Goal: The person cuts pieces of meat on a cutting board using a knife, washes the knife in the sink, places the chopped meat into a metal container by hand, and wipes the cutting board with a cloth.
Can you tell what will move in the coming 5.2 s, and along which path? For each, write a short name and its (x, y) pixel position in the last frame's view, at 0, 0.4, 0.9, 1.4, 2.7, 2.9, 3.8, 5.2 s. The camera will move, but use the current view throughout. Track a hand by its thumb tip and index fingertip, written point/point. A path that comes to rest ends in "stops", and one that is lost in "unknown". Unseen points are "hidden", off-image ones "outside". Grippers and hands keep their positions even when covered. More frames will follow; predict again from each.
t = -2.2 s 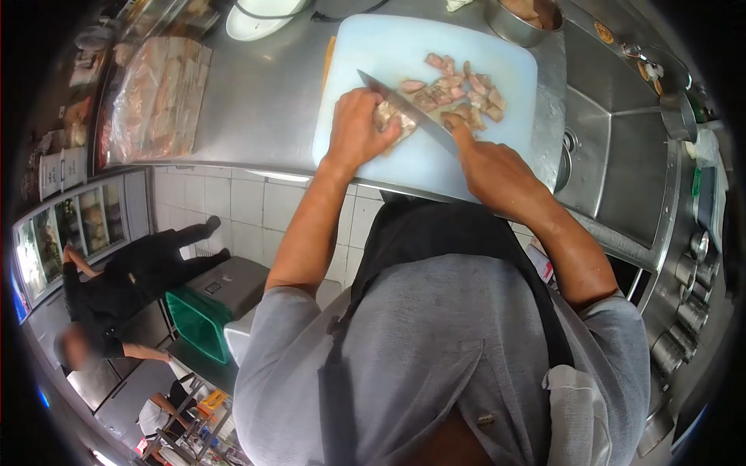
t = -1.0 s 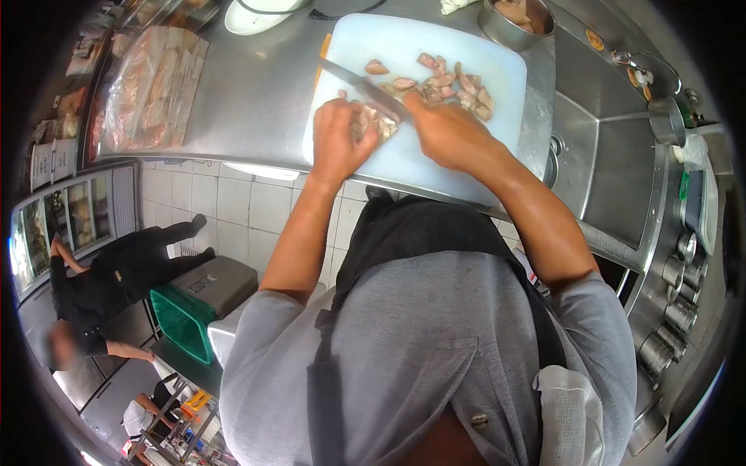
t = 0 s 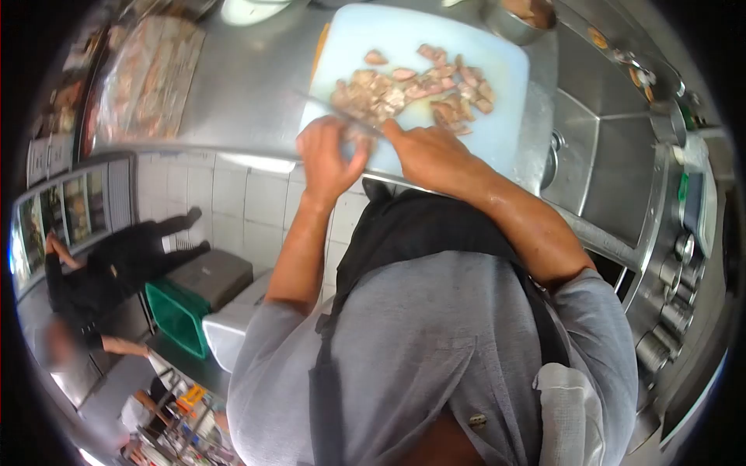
large kitchen knife: (346, 116) (509, 85) (541, 104) (533, 87) (414, 53) (375, 92) (405, 104) (380, 120)
pile of chopped meat: (434, 90) (482, 85) (449, 84) stops
slab of meat: hidden hidden hidden hidden (370, 83) (364, 82) (370, 67) (369, 72)
left hand: (363, 145)/(344, 120) (441, 93)/(406, 38) (423, 111)/(388, 66) (528, 25)/(523, 7) (359, 125)/(367, 107) (345, 124)/(346, 109) (327, 132)/(338, 121) (357, 132)/(347, 118)
right hand: (408, 153)/(399, 141) (533, 138)/(531, 123) (559, 157)/(560, 145) (557, 148)/(553, 134) (481, 117)/(477, 95) (435, 133)/(430, 116) (461, 146)/(456, 129) (451, 152)/(437, 140)

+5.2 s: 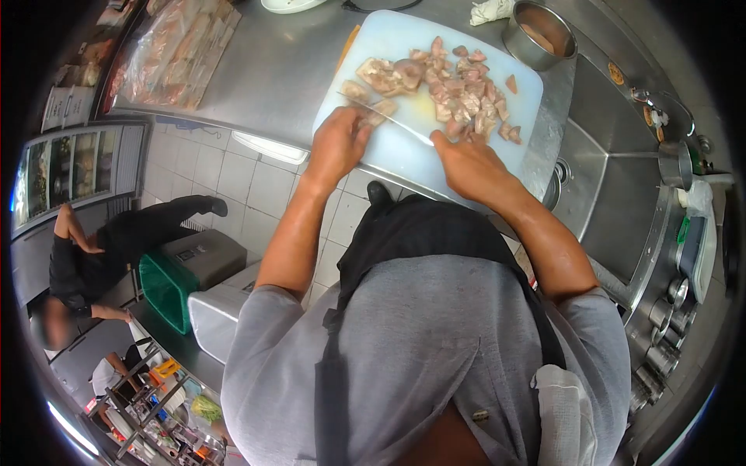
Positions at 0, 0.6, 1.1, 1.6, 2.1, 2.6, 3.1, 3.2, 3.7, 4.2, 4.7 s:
large kitchen knife: (392, 120) (412, 127) (419, 132) (410, 132) (394, 122) (401, 133) (418, 137) (418, 136) (412, 158) (435, 131) (406, 123)
left hand: (369, 129)/(362, 115) (359, 137)/(357, 125) (356, 139)/(357, 130) (357, 140)/(355, 132) (376, 134)/(376, 124) (373, 136)/(373, 129) (397, 148)/(397, 142) (404, 144)/(406, 139) (348, 87)/(342, 81) (361, 128)/(371, 116) (371, 120)/(364, 110)
right hand: (455, 160)/(443, 147) (463, 160)/(457, 144) (471, 171)/(465, 147) (465, 167)/(458, 151) (450, 157)/(436, 143) (456, 176)/(450, 162) (466, 183)/(464, 172) (468, 185)/(466, 174) (464, 188)/(463, 177) (474, 176)/(474, 162) (462, 163)/(457, 150)

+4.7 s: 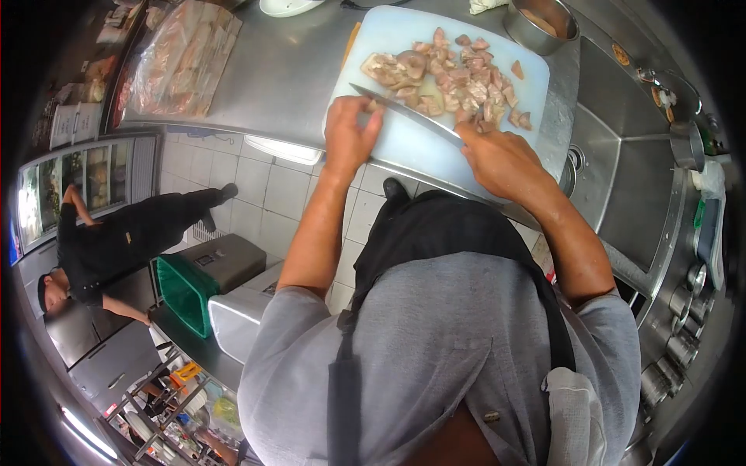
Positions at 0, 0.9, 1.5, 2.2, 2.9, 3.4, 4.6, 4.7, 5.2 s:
large kitchen knife: (413, 114) (457, 136) (398, 125) (412, 84) (356, 110) (427, 103) (429, 129) (416, 119) (426, 122)
slab of meat: (394, 69) (394, 69) (386, 47) (382, 110) (364, 101) (383, 102) (383, 109) (384, 116) (404, 84)
left hand: (378, 114)/(370, 104) (386, 120)/(376, 105) (372, 27)/(364, 19) (347, 106)/(342, 115) (364, 138)/(356, 123) (372, 109)/(369, 94) (375, 116)/(370, 103) (377, 118)/(374, 107) (368, 134)/(366, 117)
right hand: (472, 151)/(466, 138) (510, 179)/(508, 165) (447, 155)/(443, 141) (459, 136)/(461, 119) (404, 135)/(397, 126) (479, 138)/(467, 121) (481, 161)/(477, 150) (465, 149)/(460, 139) (478, 160)/(475, 145)

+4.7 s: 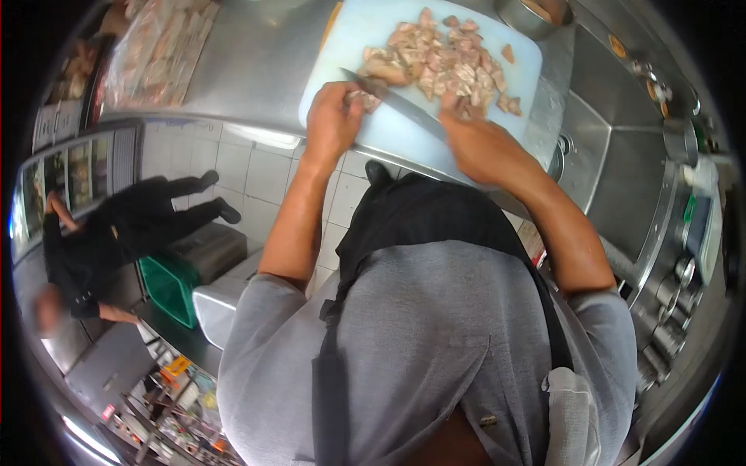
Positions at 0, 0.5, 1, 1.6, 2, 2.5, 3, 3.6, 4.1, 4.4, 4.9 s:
large kitchen knife: (399, 103) (409, 106) (374, 104) (411, 94) (439, 108) (425, 104) (382, 106) (391, 114) (460, 126) (395, 136) (389, 87)
slab of meat: (365, 99) (385, 64) stops
left hand: (357, 102)/(353, 90) (347, 118)/(345, 101) (347, 113)/(342, 100) (366, 128)/(368, 118) (365, 111)/(363, 89) (344, 110)/(335, 98) (346, 104)/(342, 99) (357, 107)/(354, 104) (374, 93)/(375, 76) (350, 64)/(341, 58) (365, 104)/(351, 93)
right hand: (451, 135)/(445, 124) (464, 147)/(462, 130) (434, 137)/(424, 124) (469, 146)/(468, 130) (497, 161)/(499, 149) (487, 156)/(485, 144) (448, 145)/(438, 133) (452, 152)/(444, 138) (519, 182)/(519, 169) (466, 171)/(449, 158) (443, 128)/(445, 118)

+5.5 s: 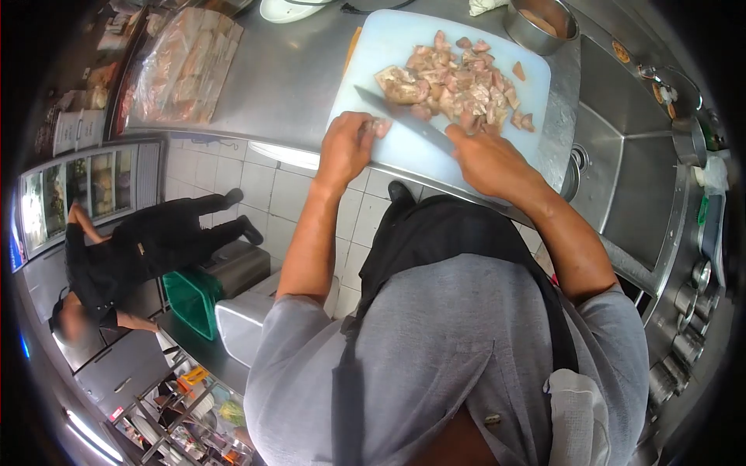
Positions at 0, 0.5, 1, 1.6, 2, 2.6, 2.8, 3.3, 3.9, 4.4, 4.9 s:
large kitchen knife: (408, 118) (390, 121) (488, 86) (477, 155) (393, 136) (413, 97) (413, 117) (401, 118) (478, 96) (435, 99) (392, 93)
slab of meat: (401, 85) (401, 85) (414, 81) (416, 80) (366, 25) (388, 109) (391, 120) (389, 116) (400, 112) (394, 107) (396, 107)
left hand: (373, 130)/(368, 119) (384, 132)/(377, 125) (415, 90)/(410, 77) (420, 92)/(412, 76) (377, 30)/(374, 23) (383, 125)/(376, 107) (386, 123)/(380, 108) (383, 132)/(378, 113) (407, 127)/(397, 103) (399, 120)/(385, 102) (393, 120)/(387, 105)
right hand: (459, 152)/(456, 140) (454, 159)/(445, 149) (531, 152)/(535, 138) (542, 203)/(536, 189) (447, 163)/(435, 152) (462, 139)/(463, 127) (462, 158)/(464, 144) (455, 160)/(448, 144) (519, 155)/(523, 140) (487, 151)/(488, 137) (449, 128)/(440, 113)

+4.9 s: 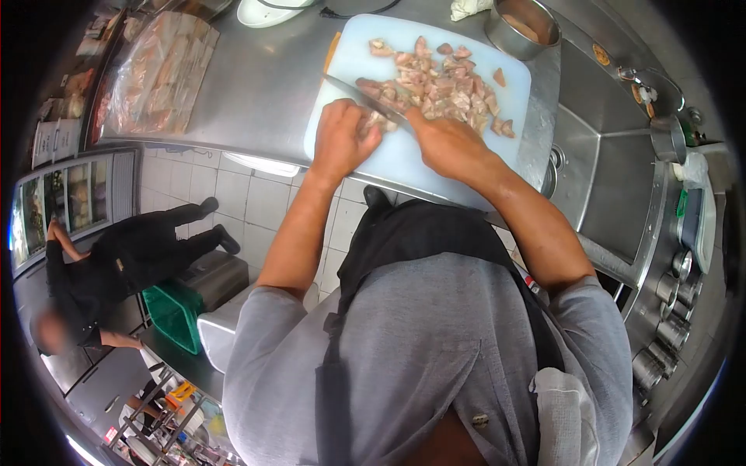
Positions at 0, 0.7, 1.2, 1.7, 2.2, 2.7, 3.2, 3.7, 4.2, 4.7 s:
large kitchen knife: (373, 103) (372, 104) (363, 107) (387, 111) (497, 87) (522, 95) (524, 95) (463, 109) (413, 74) (359, 113)
pile of chopped meat: (445, 86) (445, 86) (445, 86) (445, 86) (467, 98) (489, 92) (489, 92) (461, 89) (440, 84) (421, 81)
slab of meat: (375, 115) (365, 123) (362, 126) (365, 126) hidden hidden hidden hidden hidden hidden
slab of meat: (521, 28) (521, 28) (521, 28) (521, 28) (521, 28) (534, 37) (525, 3) (297, 77) (355, 108) (350, 108)
left hand: (373, 130)/(368, 115) (367, 134)/(359, 123) (361, 138)/(354, 129) (376, 141)/(351, 100) (468, 106)/(448, 60) (538, 37)/(546, 36) outside (287, 74)/(295, 72) (343, 108)/(338, 106) (331, 123)/(324, 106)
right hand: (431, 138)/(421, 123) (438, 138)/(421, 122) (431, 142)/(415, 122) (439, 150)/(429, 134) (527, 144)/(522, 126) (540, 150)/(541, 138) (539, 148)/(540, 137) (504, 169)/(499, 147) (453, 123)/(453, 106) (425, 140)/(423, 127)

